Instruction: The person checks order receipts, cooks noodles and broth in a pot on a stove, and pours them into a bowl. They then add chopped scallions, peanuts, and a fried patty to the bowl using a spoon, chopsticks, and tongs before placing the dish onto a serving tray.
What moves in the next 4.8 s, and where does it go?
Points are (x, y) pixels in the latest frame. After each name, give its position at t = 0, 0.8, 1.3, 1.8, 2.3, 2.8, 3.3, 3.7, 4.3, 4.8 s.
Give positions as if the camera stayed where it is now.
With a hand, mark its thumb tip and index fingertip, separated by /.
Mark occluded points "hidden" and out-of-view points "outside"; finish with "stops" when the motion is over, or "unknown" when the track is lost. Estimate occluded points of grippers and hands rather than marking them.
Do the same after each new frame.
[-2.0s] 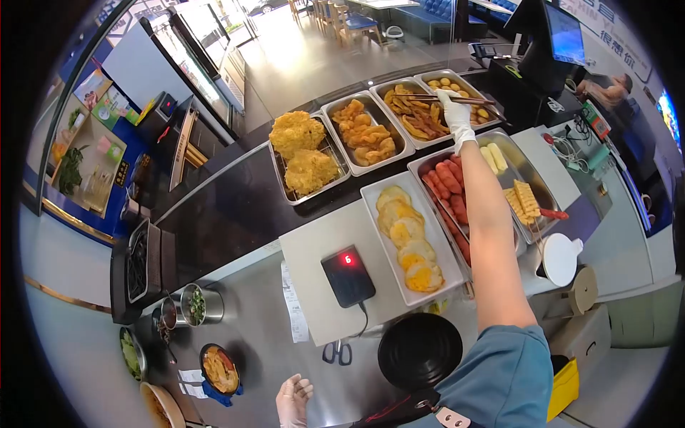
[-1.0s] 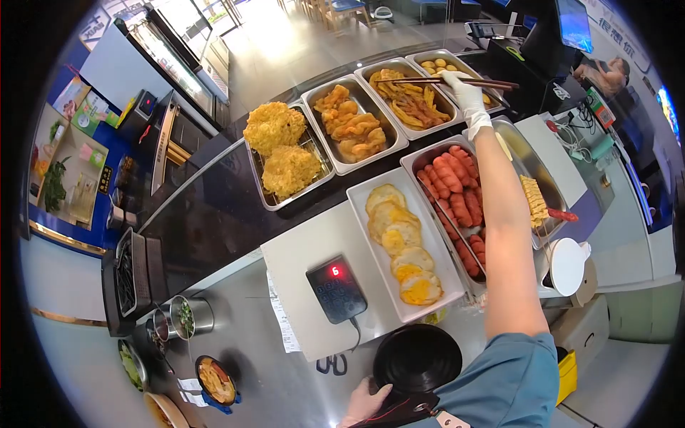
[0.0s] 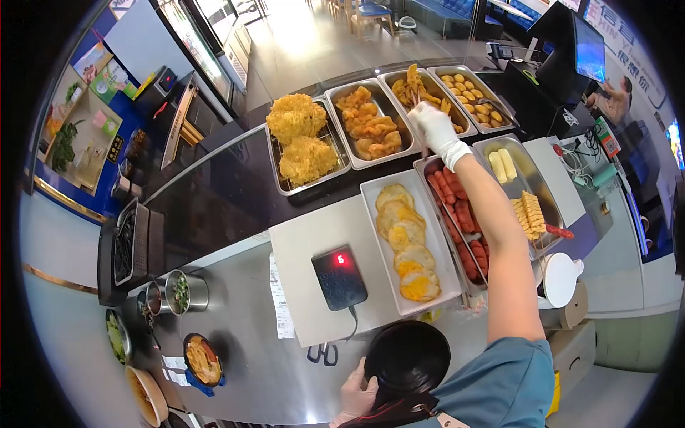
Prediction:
long dark wooden chopsticks: (421, 116) (489, 114) (504, 109) (286, 281) outside hidden outside outside outside (327, 398)
empty black bowl: (408, 358) (326, 220) (352, 168) (211, 327) outside outside outside outside outside (337, 389)
golden fried tofu skin strips: (414, 81) (422, 83) (406, 66) (207, 295) outside hidden outside hidden hidden hidden
left hand: (376, 380)/(365, 360) (279, 255)/(274, 229) (317, 191)/(319, 179) (205, 361)/(195, 343) outside outside outside outside outside (302, 416)/(299, 402)
right hand: (417, 123)/(417, 121) (501, 111)/(497, 110) (523, 107)/(515, 105) (387, 301)/(378, 280) outside unknown

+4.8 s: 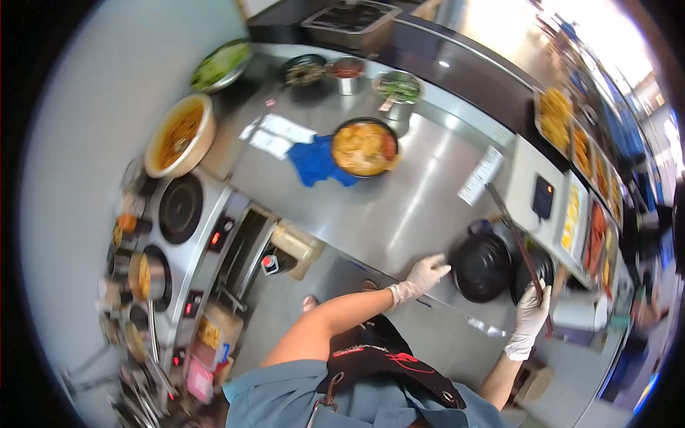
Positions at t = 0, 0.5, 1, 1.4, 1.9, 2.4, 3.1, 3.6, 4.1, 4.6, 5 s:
long dark wooden chopsticks: (523, 254) (290, 210) (232, 174) (316, 100) (462, 190) (405, 206) (387, 191) (323, 69) (301, 19) stops
black serving tray: (287, 14) (287, 14) (287, 14) (287, 14) (287, 14) (287, 14) (287, 14) (287, 14) (300, 7) stops
long metal spoon: hidden hidden (391, 99) (391, 99) (391, 99) (391, 99) (391, 99) (391, 99) (401, 85) (395, 92) (406, 97)
left hand: (447, 268)/(444, 255) (272, 279)/(278, 274) (230, 145)/(240, 151) (318, 95)/(329, 107) (386, 170)/(394, 184) (304, 186)/(311, 196) (316, 187)/(320, 200) (332, 54)/(334, 61) (303, 19)/(297, 20) stops
right hand: (550, 291)/(542, 282) (297, 224)/(300, 212) (349, 184)/(346, 190) (380, 146)/(384, 117) (491, 207)/(483, 207) (406, 221)/(409, 211) (391, 206)/(390, 198) (370, 139)/(389, 108) (401, 83)/(404, 82) (397, 87)/(399, 89) (420, 85)/(412, 91)

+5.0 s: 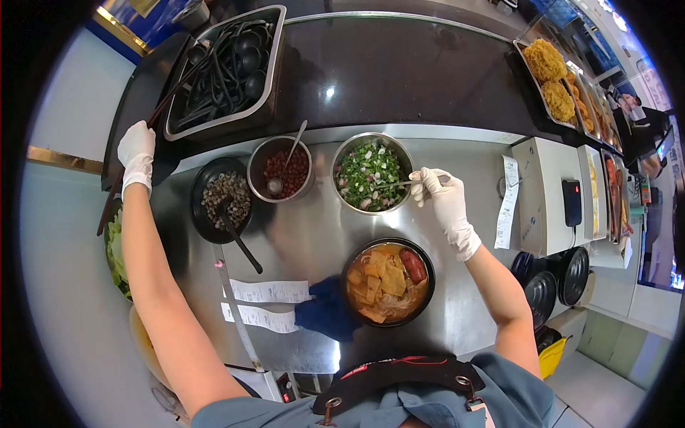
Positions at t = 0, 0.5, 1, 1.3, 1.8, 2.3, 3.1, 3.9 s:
long dark wooden chopsticks: (148, 126) (122, 125) (114, 143) (346, 94) (366, 94) (250, 281) (282, 360) (287, 369)
black serving tray: (144, 105) (157, 93) (156, 87) (390, 16) (423, 61) (416, 60) stops
long metal spoon: (401, 184) (393, 201) (396, 199) (394, 195) (393, 203) (397, 209) (410, 269) (398, 194)
left hand: (150, 128)/(142, 132) (135, 120)/(126, 121) (125, 129)/(114, 125) (331, 88)/(321, 74) (378, 93)/(377, 91) (278, 308)/(286, 303) (303, 361)/(311, 354) (307, 371)/(315, 364)
right hand: (424, 169)/(412, 179) (404, 199)/(405, 197) (408, 183)/(407, 183) (409, 195)/(408, 194) (405, 210)/(406, 203) (413, 187)/(404, 195) (448, 270)/(435, 271) (421, 178)/(412, 190)

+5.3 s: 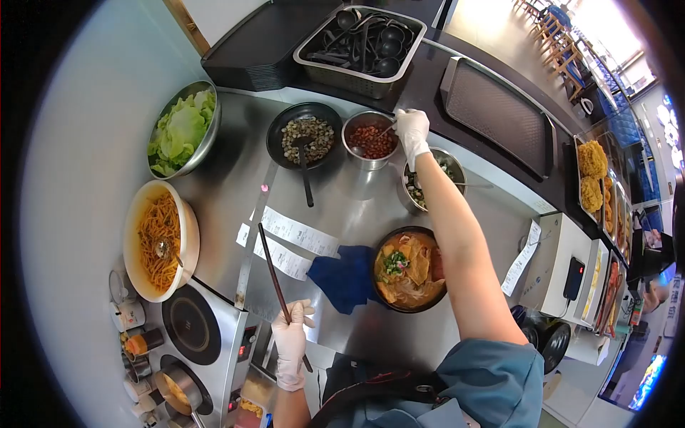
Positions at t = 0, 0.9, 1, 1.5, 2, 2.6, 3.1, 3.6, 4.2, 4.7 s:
long dark wooden chopsticks: (281, 300) (284, 292) (284, 291) (286, 290) (291, 298) (276, 302) (251, 228) (276, 182) (270, 184) (265, 192)
metal spoon: (381, 134) (378, 148) (379, 151) (392, 143) (436, 226) (380, 132) stops
black plastic ladle spoon: (305, 171) (305, 171) (305, 171) (305, 171) (305, 171) (305, 171) (301, 149) (310, 135) (323, 130) (323, 128)
left hand: (299, 304)/(307, 304) (301, 296)/(309, 298) (301, 295)/(309, 298) (303, 295)/(312, 297) (307, 302)/(316, 304) (290, 305)/(298, 306) (258, 214)/(268, 210) (270, 162)/(277, 159) (267, 165)/(274, 164) (263, 174)/(269, 172)
right hand: (396, 110)/(399, 118) (383, 143)/(383, 143) (387, 137)/(385, 144) (413, 122)/(408, 134) (480, 214)/(470, 222) (406, 133)/(421, 115) (306, 174)/(301, 166) (314, 138)/(314, 136) (325, 130)/(325, 127) (332, 126)/(329, 125)

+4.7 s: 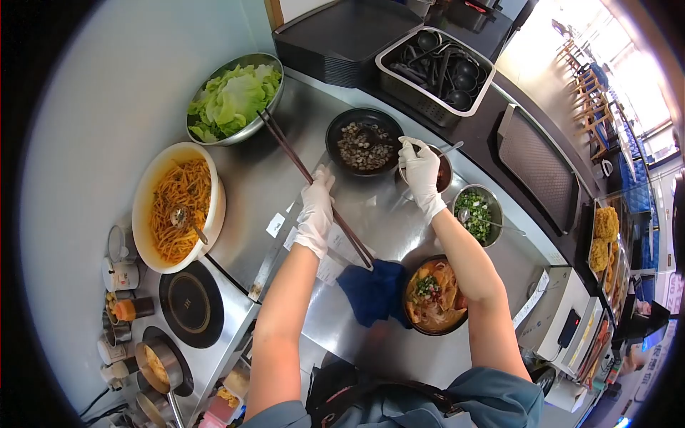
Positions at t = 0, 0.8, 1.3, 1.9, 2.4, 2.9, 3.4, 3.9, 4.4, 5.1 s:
long dark wooden chopsticks: (316, 188) (315, 272) (264, 328) (335, 365) (542, 411) (508, 356) (441, 366) (503, 343) (493, 330) (475, 336)
black plastic ladle spoon: (390, 141) (484, 288) (408, 158) hidden hidden hidden hidden hidden hidden hidden
metal tongs: hidden hidden hidden hidden (604, 412) (602, 366) (623, 342) (631, 273) (628, 263) (631, 256)
golden fried patty: (606, 223) (606, 223) (606, 223) (606, 223) (606, 223) (606, 223) (606, 223) (606, 223) (607, 224) (619, 217)
left hand: (320, 169)/(323, 168) (331, 255)/(348, 250) (280, 318)/(299, 313) (306, 324)/(335, 315) (504, 389)/(502, 378) (524, 329)/(525, 331) (455, 342)/(454, 336) (510, 329)/(506, 327) (499, 318)/(498, 319) (484, 322)/(482, 322)
right hand: (404, 143)/(400, 141) (488, 327)/(491, 318) (438, 176)/(433, 170) (388, 378)/(409, 347) (542, 425)/(539, 422) (595, 363)/(607, 365) (610, 351)/(610, 349) (619, 268)/(615, 276) (617, 264)/(612, 267) (620, 263)/(618, 260)

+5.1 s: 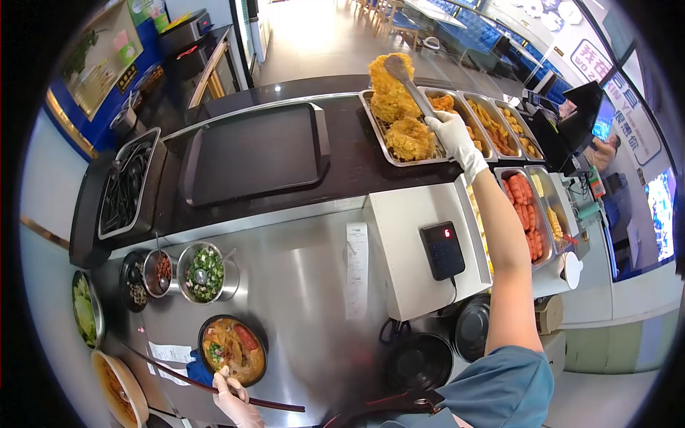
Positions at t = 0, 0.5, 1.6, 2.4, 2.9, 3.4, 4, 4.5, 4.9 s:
long dark wooden chopsticks: (211, 389) (205, 424) outside (197, 399) (184, 367) (191, 364) (146, 295) (187, 162) (195, 182)
black bowl of noodle soup: (233, 350) (233, 350) (233, 350) (233, 350) (233, 350) (234, 352) (211, 295) (237, 153) (240, 140)
metal tongs: (418, 98) (297, 224) outside hidden hidden hidden hidden hidden hidden
golden fried patty: (392, 77) (290, 160) (232, 344) (232, 344) (232, 344) (234, 346) (215, 283) (238, 148) (242, 138)
left hand: (214, 373)/(223, 371) (207, 411)/(213, 406) outside unknown
right hand: (426, 120)/(425, 120) (362, 257)/(362, 233) (296, 393)/(291, 374) unknown

